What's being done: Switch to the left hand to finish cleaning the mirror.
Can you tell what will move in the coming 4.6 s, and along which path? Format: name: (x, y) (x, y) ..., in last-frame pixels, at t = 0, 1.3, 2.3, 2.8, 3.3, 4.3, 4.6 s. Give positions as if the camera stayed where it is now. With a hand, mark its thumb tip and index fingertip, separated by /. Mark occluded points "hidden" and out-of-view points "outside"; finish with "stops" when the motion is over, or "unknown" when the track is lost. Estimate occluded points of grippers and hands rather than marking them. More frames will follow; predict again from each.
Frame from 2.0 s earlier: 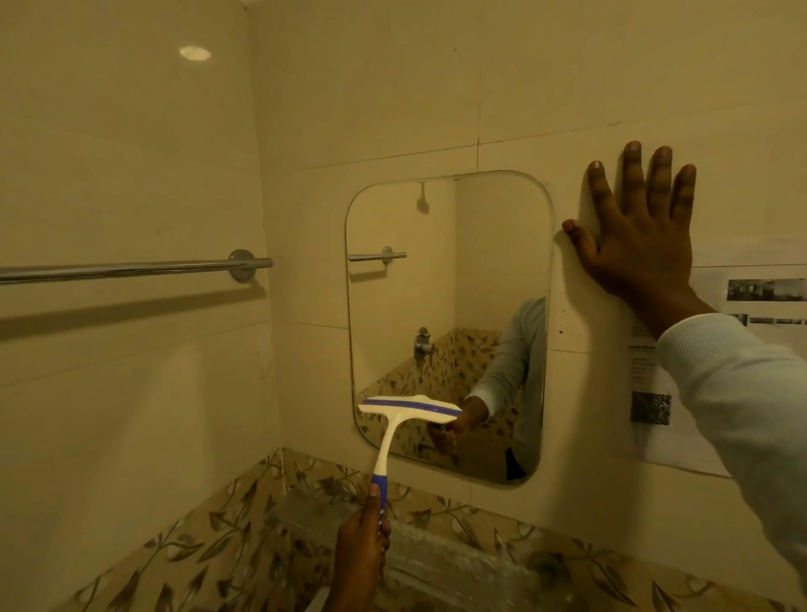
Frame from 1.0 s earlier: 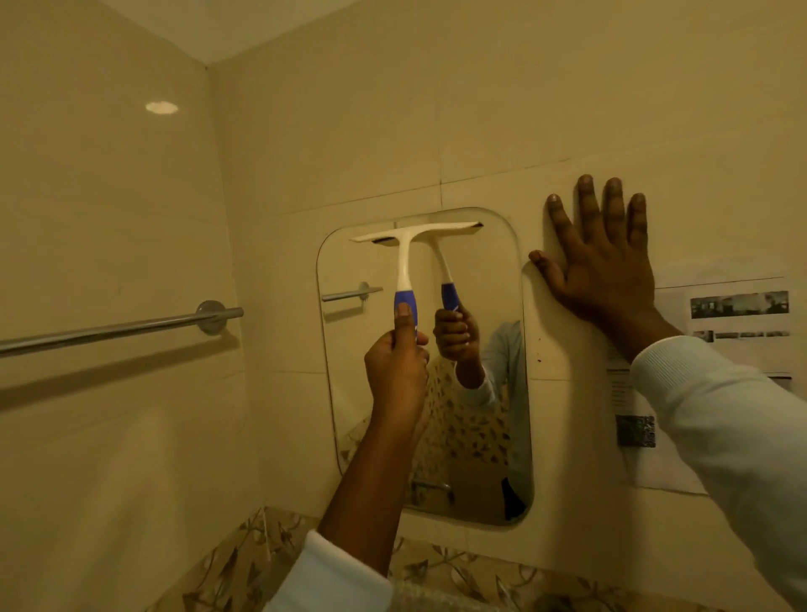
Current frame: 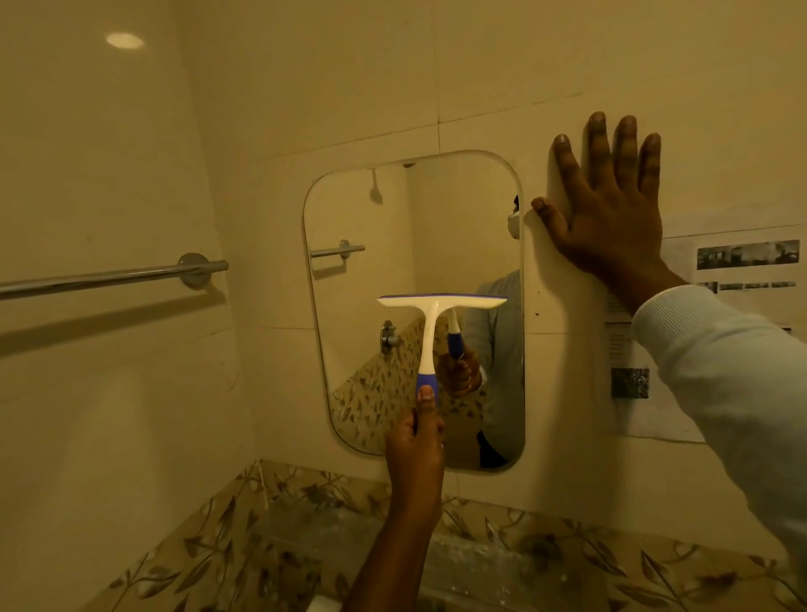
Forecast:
white and blue squeegee: (427, 368) (431, 510) (438, 224) (439, 305) (448, 404) (447, 493) (447, 522)
left hand: (428, 392)/(444, 425) (427, 530)/(444, 584) (437, 244)/(453, 286) (438, 325)/(452, 363) (448, 427)/(462, 468) (445, 515)/(462, 563) (440, 544)/(461, 599)

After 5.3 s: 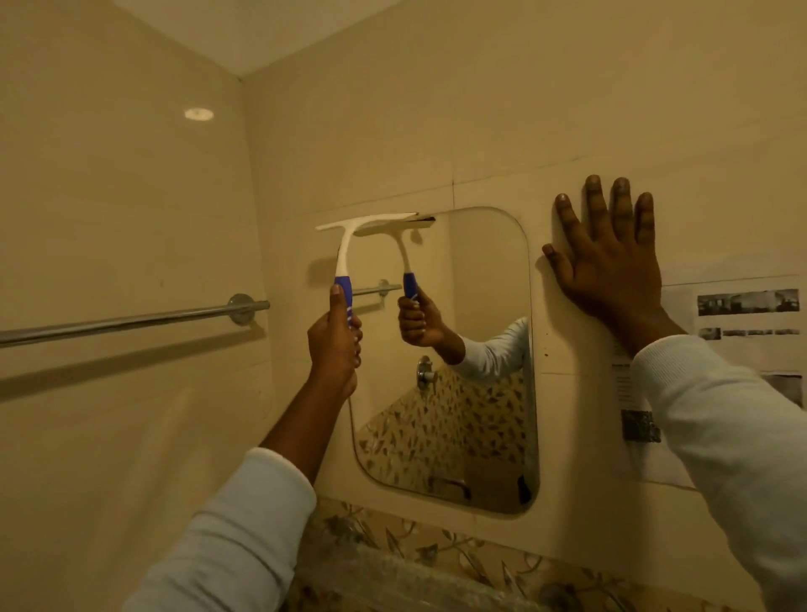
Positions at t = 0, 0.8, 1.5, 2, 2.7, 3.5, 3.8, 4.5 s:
white and blue squeegee: (342, 273) (348, 378) (347, 488) (333, 491) (406, 300) (415, 463) (417, 491) (412, 539)
left hand: (339, 285)/(361, 319) (346, 390)/(364, 425) (340, 503)/(354, 548) (326, 505)/(341, 549) (403, 316)/(419, 351) (416, 484)/(432, 520) (416, 513)/(432, 555) (410, 556)/(428, 611)

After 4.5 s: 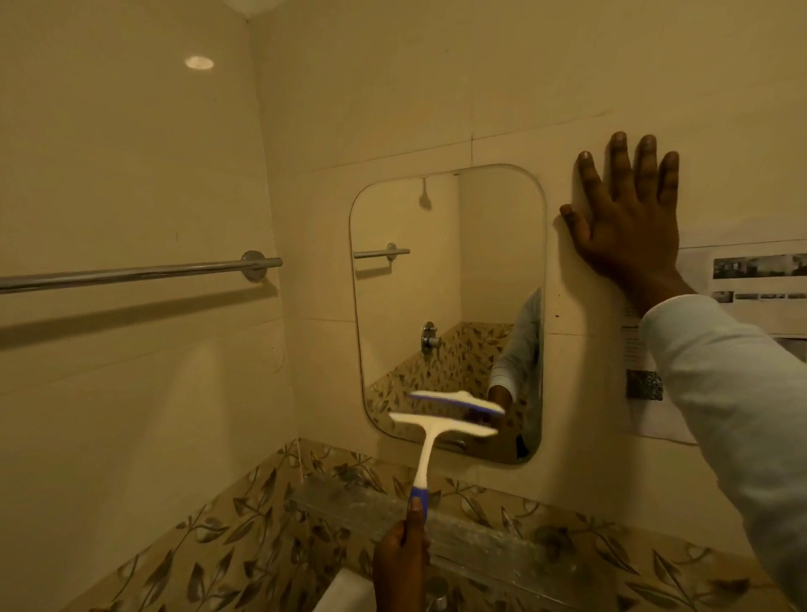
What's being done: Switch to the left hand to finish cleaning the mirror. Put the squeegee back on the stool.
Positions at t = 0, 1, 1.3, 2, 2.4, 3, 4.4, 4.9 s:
white and blue squeegee: (420, 483) (469, 296) (467, 368) (465, 471) (456, 517) (440, 494) (623, 548) outside
left hand: (418, 498)/(434, 544) (469, 314)/(483, 348) (466, 386)/(477, 419) (461, 489)/(476, 532) (448, 532)/(462, 585) (439, 514)/(456, 561) (605, 506)/(631, 515) outside
right hand: (567, 206)/(593, 149) (568, 207)/(596, 149) (568, 207)/(596, 148) (567, 205)/(595, 147) (566, 205)/(594, 147) (567, 208)/(592, 152) outside outside

